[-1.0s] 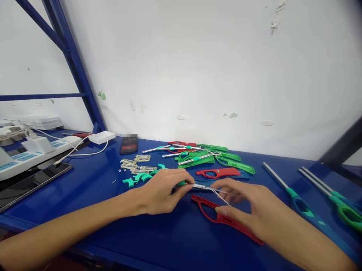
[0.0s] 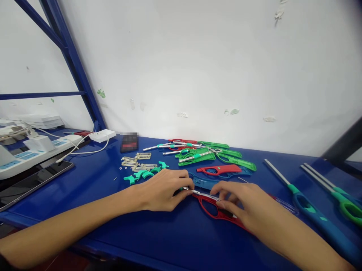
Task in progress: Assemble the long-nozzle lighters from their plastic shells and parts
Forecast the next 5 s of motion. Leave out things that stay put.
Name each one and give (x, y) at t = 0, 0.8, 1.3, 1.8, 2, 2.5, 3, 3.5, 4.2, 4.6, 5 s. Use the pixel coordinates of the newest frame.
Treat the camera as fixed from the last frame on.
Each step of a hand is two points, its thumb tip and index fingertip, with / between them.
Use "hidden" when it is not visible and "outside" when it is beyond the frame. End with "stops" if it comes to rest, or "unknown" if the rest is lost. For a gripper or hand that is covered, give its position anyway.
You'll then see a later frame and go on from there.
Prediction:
metal nozzle tube with green collar and wired igniter: (186, 188) (192, 194) (193, 195) stops
left hand: (189, 191)/(191, 193) (189, 194)/(191, 198) (189, 193)/(190, 198) (190, 196)/(190, 201) (191, 196)/(190, 201) (191, 197)/(189, 201) (192, 197)/(193, 199) stops
right hand: (219, 198)/(210, 199) (212, 210)/(209, 199) (228, 221)/(217, 198) (233, 217)/(230, 215) (231, 214)/(229, 216) (228, 213)/(228, 215) (226, 210)/(232, 218) (226, 206)/(230, 215) (230, 210)/(235, 215) (227, 204)/(225, 206) (226, 200)/(224, 204)

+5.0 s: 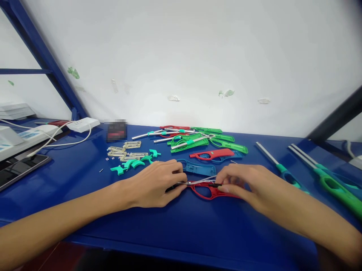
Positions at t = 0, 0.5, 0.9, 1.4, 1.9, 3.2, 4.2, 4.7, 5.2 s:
red lighter shell half: (217, 193) (215, 192) (215, 191) (215, 190) (215, 190) (215, 191) (210, 199) stops
metal nozzle tube with green collar and wired igniter: (188, 183) (187, 183) (188, 183) (187, 182) (188, 182) (188, 183) (154, 178) stops
left hand: (184, 185)/(185, 186) (184, 184)/(185, 186) (184, 185)/(185, 186) (184, 185)/(184, 186) (184, 185)/(184, 186) (185, 185)/(185, 186) (197, 204)/(208, 199) (196, 204)/(205, 201) (195, 204)/(205, 201)
right hand: (219, 184)/(217, 187) (221, 187)/(219, 193) (223, 189)/(223, 189) (223, 187)/(212, 173) (221, 188)/(212, 176) (217, 187)/(223, 194) (207, 197)/(214, 205) stops

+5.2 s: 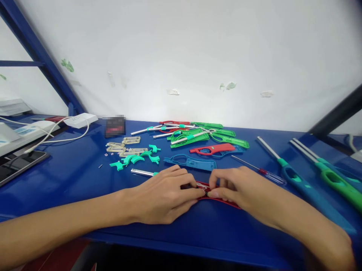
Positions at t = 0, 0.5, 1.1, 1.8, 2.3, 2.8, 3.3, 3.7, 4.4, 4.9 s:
metal nozzle tube with green collar and wired igniter: (153, 174) (150, 173) (149, 174) (149, 174) (149, 173) (142, 167) stops
teal plastic trigger: hidden hidden hidden hidden hidden (150, 149) (167, 155) (185, 162) (188, 163) (189, 170)
left hand: (196, 198)/(205, 196) (198, 191)/(198, 191) (197, 188)/(197, 190) (192, 185)/(195, 188) (195, 186)/(199, 188) (153, 153)/(154, 152) (167, 156)/(164, 159) (184, 165)/(181, 167) (185, 161)/(189, 161) (186, 162)/(188, 169)
right hand: (208, 190)/(215, 200) (208, 198)/(211, 199) (206, 199)/(209, 198) (211, 200)/(209, 197) (204, 190)/(211, 200) (211, 188)/(217, 197) stops

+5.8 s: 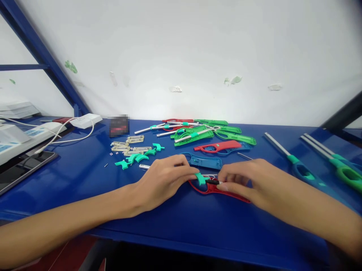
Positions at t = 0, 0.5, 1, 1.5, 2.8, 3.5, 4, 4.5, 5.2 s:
red lighter shell half: (215, 188) (215, 189) (216, 191) (218, 192) (218, 192) (220, 197) stops
teal plastic trigger: (201, 178) (205, 181) (204, 181) (205, 181) (203, 182) (204, 183) (204, 187) (204, 189) (204, 190)
left hand: (192, 175)/(200, 173) (198, 176)/(205, 174) (197, 175)/(203, 175) (197, 175)/(204, 175) (197, 179)/(204, 176) (197, 180)/(206, 178) (190, 179)/(205, 182) (191, 182)/(204, 184) (193, 186)/(204, 185)
right hand: (216, 184)/(220, 192) (215, 185)/(218, 193) (215, 187)/(217, 193) (216, 186)/(218, 193) (215, 188)/(217, 194) (216, 189)/(218, 195) (218, 189)/(221, 199) (218, 189)/(221, 200) (220, 189)/(220, 206)

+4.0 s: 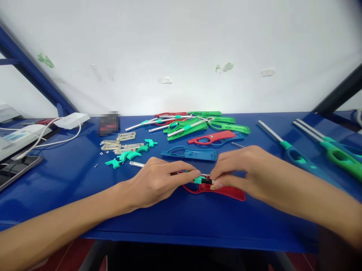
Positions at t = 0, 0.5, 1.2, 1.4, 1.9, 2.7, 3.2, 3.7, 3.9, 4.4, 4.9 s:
red lighter shell half: (214, 188) (214, 189) (215, 189) (213, 189) (211, 188) (206, 194) (207, 194) (210, 192) stops
teal plastic trigger: (198, 180) (198, 182) (198, 183) (197, 183) (199, 182) (198, 190) (201, 189) stops
left hand: (184, 173)/(199, 175) (185, 176)/(199, 177) (187, 180)/(199, 178) (189, 180)/(199, 178) (185, 178)/(196, 177) (193, 188)/(198, 187) (192, 184)/(201, 184) (186, 178)/(198, 184) (184, 177)/(200, 184) (189, 180)/(200, 185) (185, 180)/(202, 188)
right hand: (213, 181)/(216, 190) (213, 180)/(216, 191) (214, 180)/(215, 197) (214, 180)/(214, 196) (210, 179)/(208, 188) (219, 189)/(208, 195) (222, 193)/(213, 195) (221, 196)/(213, 196) (225, 195)/(215, 197) (224, 194)/(214, 196) (220, 192)/(214, 196)

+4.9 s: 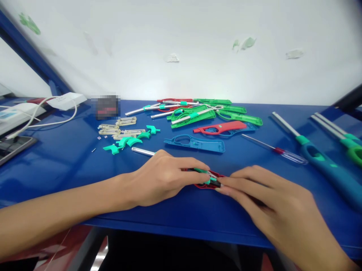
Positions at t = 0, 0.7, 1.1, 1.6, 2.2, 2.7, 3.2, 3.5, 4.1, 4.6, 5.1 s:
red lighter shell half: (218, 182) (218, 183) (220, 182) (220, 182) (228, 187) (229, 191) (226, 191) (218, 191) (216, 191) (205, 188) (207, 188)
metal nozzle tube with green collar and wired igniter: (145, 151) (145, 151) (145, 151) (144, 151) (146, 152) (149, 154) (178, 164) (143, 153) stops
left hand: (190, 170)/(208, 180) (192, 171)/(209, 183) (195, 173)/(208, 184) (191, 171)/(205, 182) (197, 174)/(215, 177) (190, 178)/(215, 170) (189, 167)/(200, 168) (205, 197)/(206, 173) stops
right hand: (230, 186)/(221, 189) (229, 188)/(223, 192) (230, 189)/(219, 188) (233, 194)/(220, 191) (221, 194)/(220, 173) (212, 189)/(212, 178) (210, 189)/(206, 179) (210, 190)/(199, 184) (213, 188)/(202, 184) (218, 187)/(205, 186) (217, 189)/(203, 187)

